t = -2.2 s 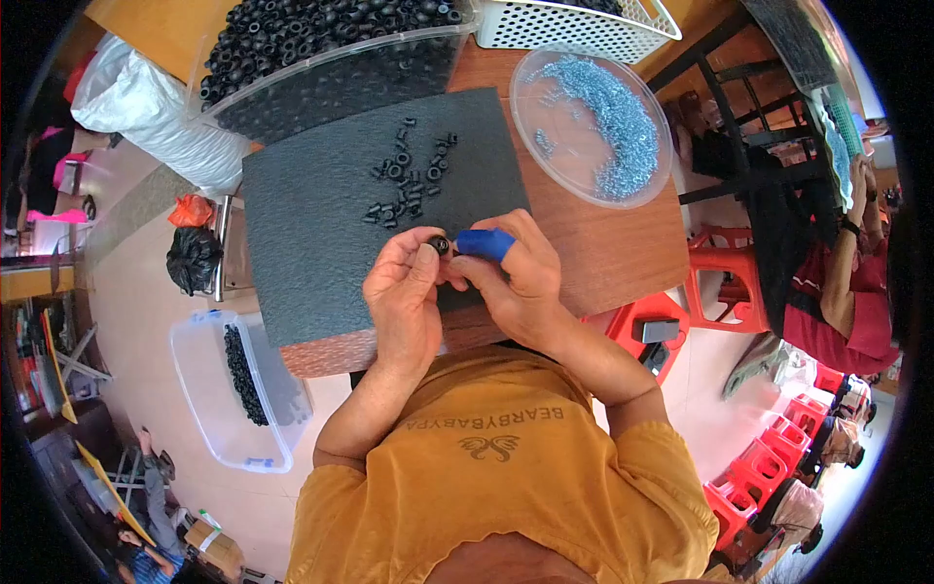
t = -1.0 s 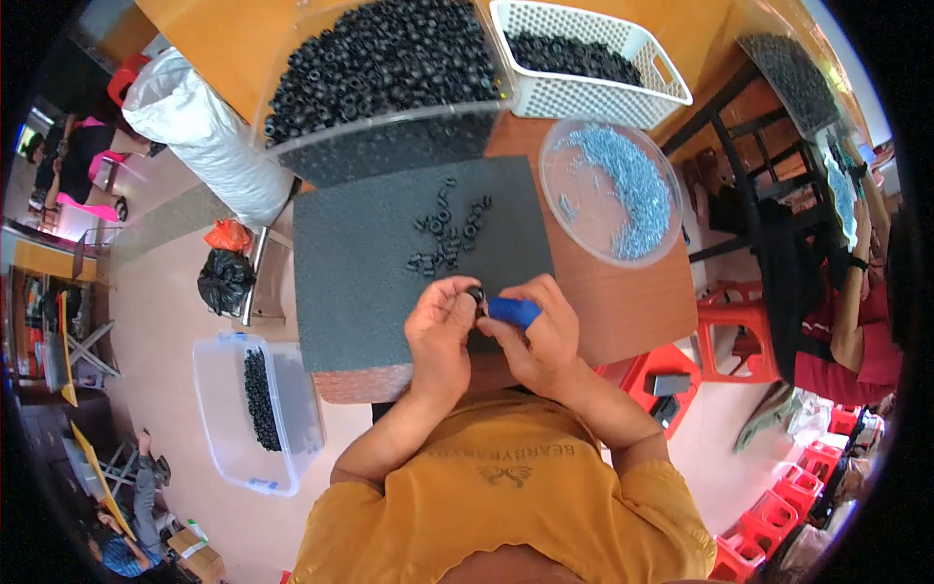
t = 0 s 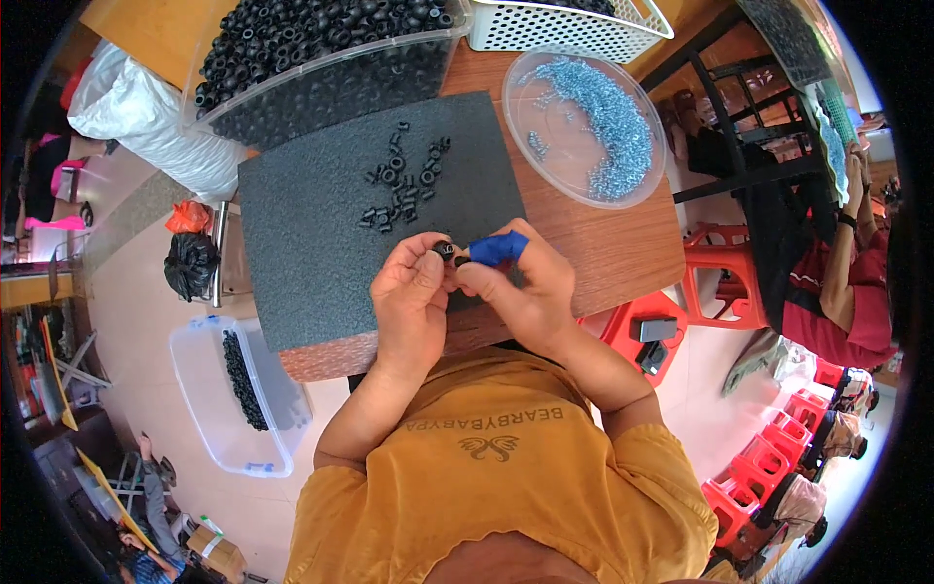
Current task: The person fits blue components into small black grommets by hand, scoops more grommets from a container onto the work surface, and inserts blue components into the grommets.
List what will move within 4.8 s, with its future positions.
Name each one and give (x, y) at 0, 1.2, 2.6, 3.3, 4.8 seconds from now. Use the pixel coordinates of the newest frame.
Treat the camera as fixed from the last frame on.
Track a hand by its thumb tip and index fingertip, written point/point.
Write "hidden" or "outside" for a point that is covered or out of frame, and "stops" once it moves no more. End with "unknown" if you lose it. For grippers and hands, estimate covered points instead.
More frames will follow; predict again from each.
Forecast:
small black grommet: (444, 250) (458, 264) (467, 265) stops
left hand: (430, 253)/(436, 238) (455, 268)/(462, 251) (454, 258)/(460, 261) (460, 256)/(462, 249) (467, 264)/(474, 256)
right hand: (468, 275)/(482, 265) (477, 265)/(485, 264) (483, 282)/(490, 267) (469, 277)/(487, 265) (479, 282)/(501, 273)

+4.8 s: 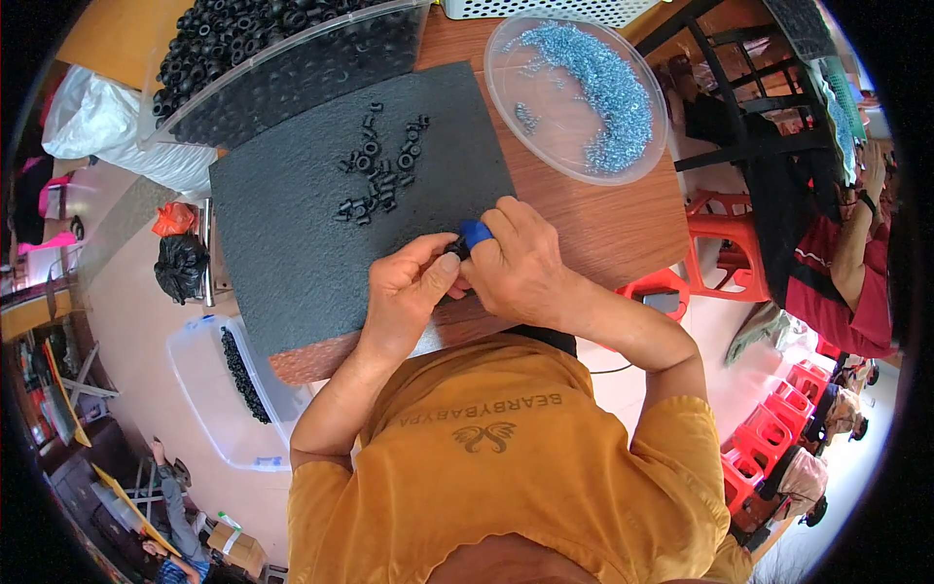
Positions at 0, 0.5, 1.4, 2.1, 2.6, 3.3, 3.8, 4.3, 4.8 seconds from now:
left hand: (454, 254)/(461, 244) (454, 256)/(455, 241) (438, 246)/(450, 232) (367, 233)/(371, 210) (364, 167)/(374, 149) (362, 166)/(375, 146) (357, 173)/(366, 162) (405, 216)/(414, 203) (420, 230)/(424, 210)
right hand: (468, 272)/(492, 262) (471, 277)/(486, 268) (451, 278)/(471, 262) (466, 243)/(511, 243) outside (541, 129)/(551, 120) (548, 122)/(566, 126) (459, 234)/(472, 226) (452, 239)/(472, 234)

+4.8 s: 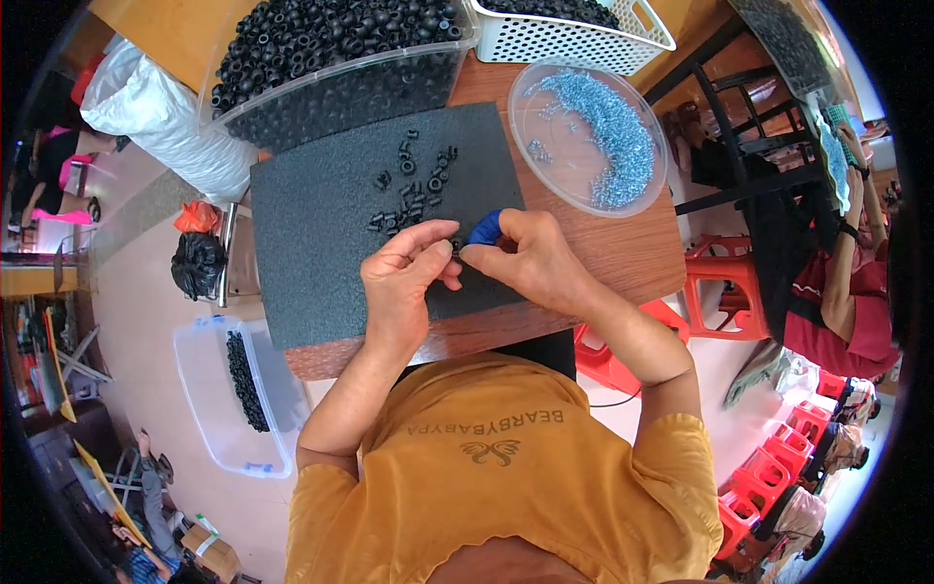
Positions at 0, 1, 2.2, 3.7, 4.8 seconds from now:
small black grommet: (455, 247) (454, 254) (446, 242) (453, 257) (465, 265)
left hand: (445, 244)/(449, 226) (448, 254)/(456, 243) (441, 242)/(445, 231) (445, 260)/(451, 243) (459, 267)/(464, 251)
right hand: (473, 254)/(489, 253) (466, 252)/(493, 251) (486, 240)/(502, 231) (482, 265)/(488, 248) (485, 267)/(486, 252)

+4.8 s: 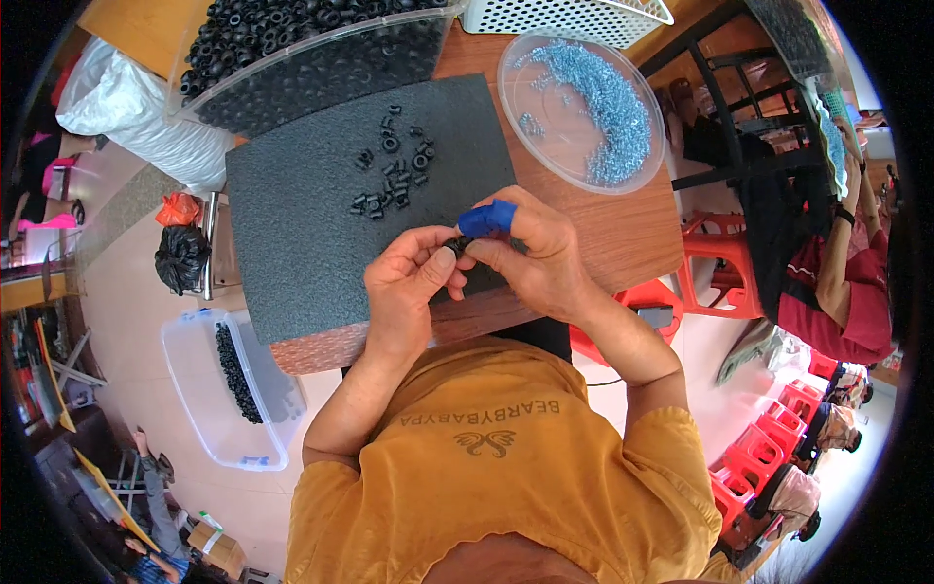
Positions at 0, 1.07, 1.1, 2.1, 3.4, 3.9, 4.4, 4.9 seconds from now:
right hand: (476, 248)/(477, 232) (479, 251)/(493, 241) (478, 251)/(493, 242) (460, 259)/(480, 248) (469, 270)/(491, 260) (486, 247)/(498, 241) (481, 242)/(487, 234) (481, 238)/(486, 231)

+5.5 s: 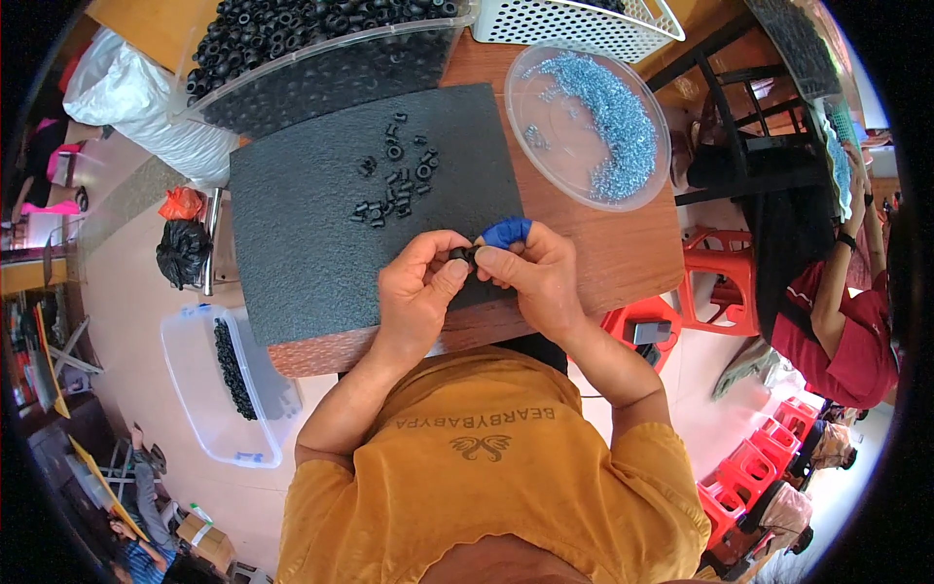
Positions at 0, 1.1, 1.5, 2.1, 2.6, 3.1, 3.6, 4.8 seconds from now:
left hand: (469, 261)/(465, 241) (467, 266)/(464, 246) (464, 264)/(466, 253) (463, 250)/(467, 247) (454, 255)/(460, 246) (455, 253)/(466, 250) (457, 260)/(469, 260) (397, 162)/(393, 147)
right hand: (485, 253)/(484, 251) (483, 262)/(494, 259) (487, 265)/(491, 257) (466, 275)/(479, 240) (464, 278)/(490, 275) (459, 283)/(481, 268) (476, 284)/(490, 272) (570, 18)/(578, 20)

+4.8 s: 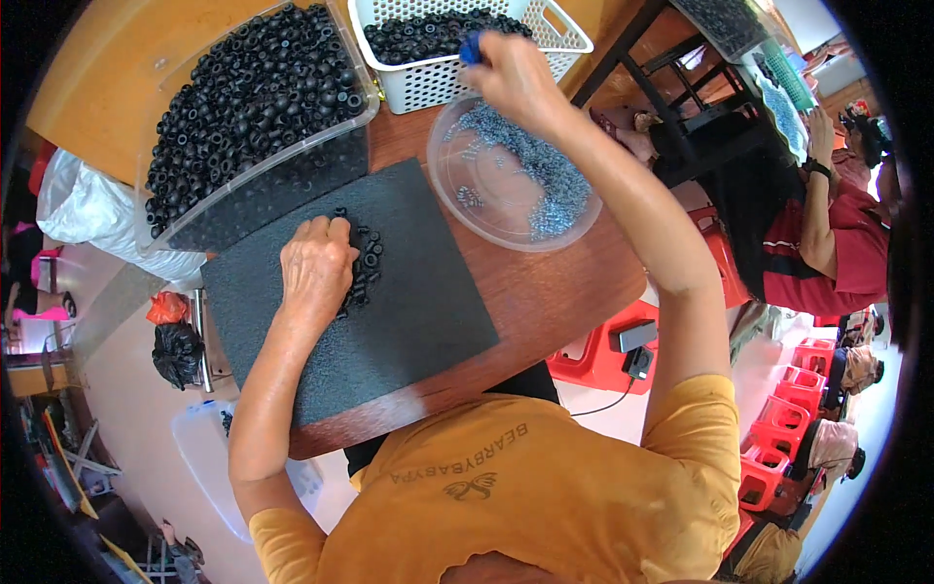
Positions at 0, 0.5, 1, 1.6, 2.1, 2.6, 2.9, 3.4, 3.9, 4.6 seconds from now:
small black grommet: hidden (348, 294) (405, 334) (414, 335) (413, 326) (425, 332) (420, 331) (413, 328) (407, 326) (394, 311)
small black plastic insert: (363, 229) (363, 229) (363, 229) (363, 229) (363, 229) (363, 229) (363, 229) (363, 229) (375, 260) (396, 310)
left hand: (348, 251)/(341, 239) (333, 293)/(348, 278) (398, 333)/(404, 318) (411, 334)/(415, 317) (400, 322)/(413, 309) (411, 326)/(425, 314) (404, 326)/(422, 317) (400, 324)/(414, 314) (392, 324)/(408, 316) (379, 306)/(396, 297)
right hand: (473, 70)/(483, 67) (517, 177)/(517, 174) (523, 169)/(523, 167) (496, 198)/(513, 193) (429, 317)/(418, 304) (432, 324)/(433, 313) (434, 329)/(433, 318) (428, 296)/(425, 283) (365, 217)/(377, 206) (408, 315)/(404, 300)

